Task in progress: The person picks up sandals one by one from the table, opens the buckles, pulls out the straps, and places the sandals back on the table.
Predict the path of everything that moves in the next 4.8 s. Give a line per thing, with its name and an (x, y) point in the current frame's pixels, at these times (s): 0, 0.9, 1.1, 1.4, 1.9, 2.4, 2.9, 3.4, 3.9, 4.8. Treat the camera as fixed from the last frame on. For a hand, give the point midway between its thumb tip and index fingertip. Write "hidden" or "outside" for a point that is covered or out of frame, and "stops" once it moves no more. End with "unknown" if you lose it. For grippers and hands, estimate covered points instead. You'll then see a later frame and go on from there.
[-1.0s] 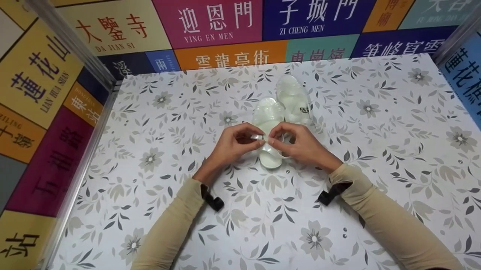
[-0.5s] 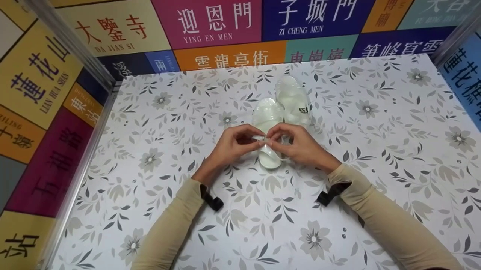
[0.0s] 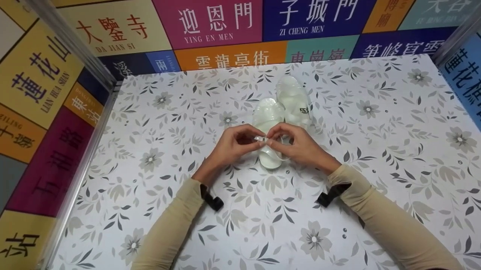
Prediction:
left hand: (269, 137) (268, 136) (268, 137) (268, 136) (268, 136) (268, 135) (263, 129) (262, 130) (261, 131) (262, 135)
right hand: (272, 137) (273, 136) (273, 136) (274, 135) (275, 132) (279, 125) (285, 122) (298, 128) (288, 138) (282, 139)

